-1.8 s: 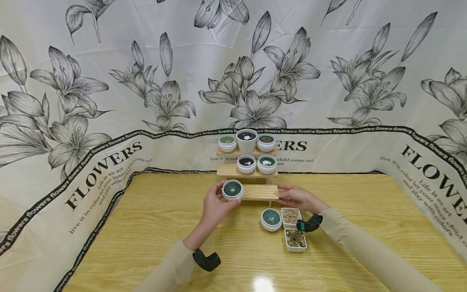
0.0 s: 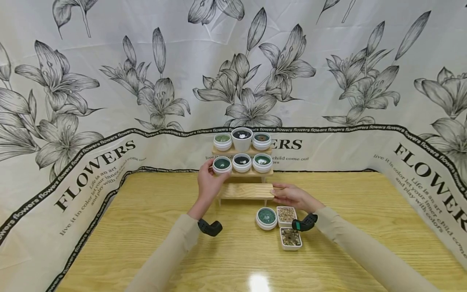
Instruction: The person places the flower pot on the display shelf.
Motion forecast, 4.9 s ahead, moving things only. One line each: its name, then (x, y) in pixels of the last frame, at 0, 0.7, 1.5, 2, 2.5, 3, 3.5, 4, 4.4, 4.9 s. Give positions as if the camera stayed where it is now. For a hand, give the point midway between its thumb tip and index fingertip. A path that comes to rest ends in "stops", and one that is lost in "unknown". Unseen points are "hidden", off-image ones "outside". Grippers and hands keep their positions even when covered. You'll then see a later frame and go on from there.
left hand: (230, 165) (229, 164) (225, 164) (228, 172) (232, 183) (241, 192) (253, 203) (257, 207) (264, 209) (270, 212)

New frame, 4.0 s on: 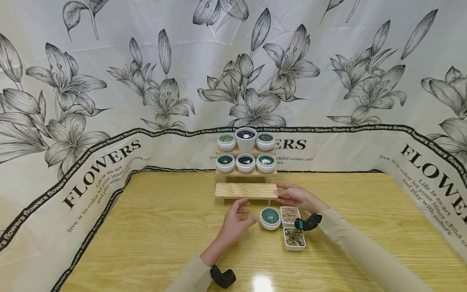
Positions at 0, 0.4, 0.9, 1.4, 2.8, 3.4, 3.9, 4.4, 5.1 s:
round white pot with teal inside: (270, 218) (270, 218) (270, 218) (270, 218) (266, 215) (265, 203) (266, 193) (266, 189) (266, 187)
left hand: (260, 207) (267, 209) (273, 213) (278, 215) (275, 214) (273, 202) (274, 192) (275, 188) (273, 185)

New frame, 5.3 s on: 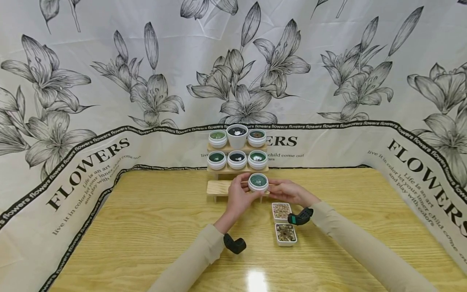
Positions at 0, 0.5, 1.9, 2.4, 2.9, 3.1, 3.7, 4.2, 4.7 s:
square white pot with dark pebbles: (285, 234) (285, 234) (285, 234) (285, 234) (286, 234) (286, 234) (285, 234) (282, 235) (271, 233)
left hand: (264, 182) (264, 182) (275, 218) (286, 231) (290, 232) (291, 232) (291, 234) (287, 234) (277, 232)

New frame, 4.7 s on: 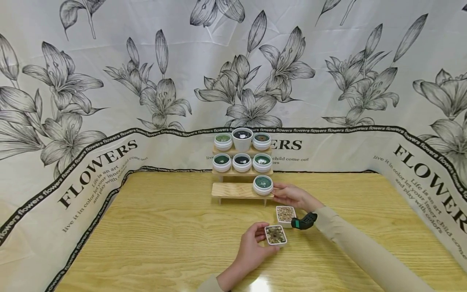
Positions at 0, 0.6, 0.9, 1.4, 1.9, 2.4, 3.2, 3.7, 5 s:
square white pot with dark pebbles: (275, 236) (266, 226) (259, 221) (246, 212) (240, 199) (242, 192) (244, 187) stops
left hand: (281, 235) (272, 226) (264, 221) (251, 211) (245, 198) (247, 190) (247, 186) (247, 185) (246, 189)

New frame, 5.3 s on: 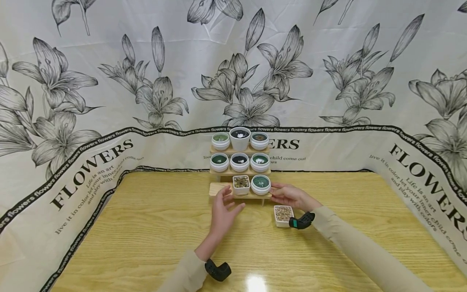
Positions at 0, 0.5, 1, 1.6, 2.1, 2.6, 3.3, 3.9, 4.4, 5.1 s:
square white pot with light pebbles: (284, 215) (284, 215) (284, 215) (284, 215) (284, 215) (282, 215) (268, 218) (245, 213) (232, 202) (225, 195)
left hand: (245, 194) (256, 204) (273, 213) (283, 215) (286, 213) (285, 215) (271, 218) (249, 213) (236, 202) (229, 196)

